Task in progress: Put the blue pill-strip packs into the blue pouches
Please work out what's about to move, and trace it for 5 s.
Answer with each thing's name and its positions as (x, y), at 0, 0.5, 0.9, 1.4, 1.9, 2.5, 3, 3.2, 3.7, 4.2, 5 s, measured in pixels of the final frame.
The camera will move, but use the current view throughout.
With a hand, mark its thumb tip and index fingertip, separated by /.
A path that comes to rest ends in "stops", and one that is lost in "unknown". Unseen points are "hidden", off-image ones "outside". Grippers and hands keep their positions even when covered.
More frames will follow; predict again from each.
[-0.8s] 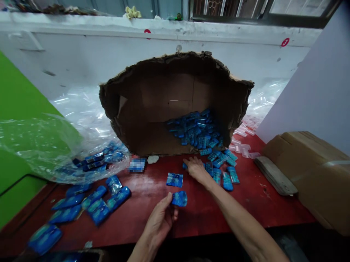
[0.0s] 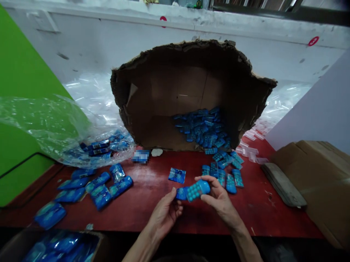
blue pouch: (182, 194) (181, 194) (184, 201) (185, 200) (184, 202) (181, 200) stops
blue pill-strip pack: (198, 190) (195, 195) (188, 203) hidden hidden hidden hidden hidden hidden hidden hidden
left hand: (177, 189)/(177, 195) (175, 188)/(176, 192) (180, 191)/(180, 193) (182, 194)/(185, 198) (184, 200)/(189, 200) (182, 197)/(186, 201) (184, 203)/(189, 199) (186, 203)/(192, 204) (182, 196)/(189, 199) (182, 198)/(185, 196) (182, 199)/(186, 199)
right hand: (202, 196)/(202, 179) (199, 204)/(204, 190) (192, 214)/(194, 199) (194, 204)/(195, 193) (191, 215)/(189, 193) (188, 209)/(186, 195) (188, 213)/(187, 192) (188, 213)/(187, 194) (185, 213)/(185, 194) (187, 208)/(187, 200) (187, 212)/(186, 200)

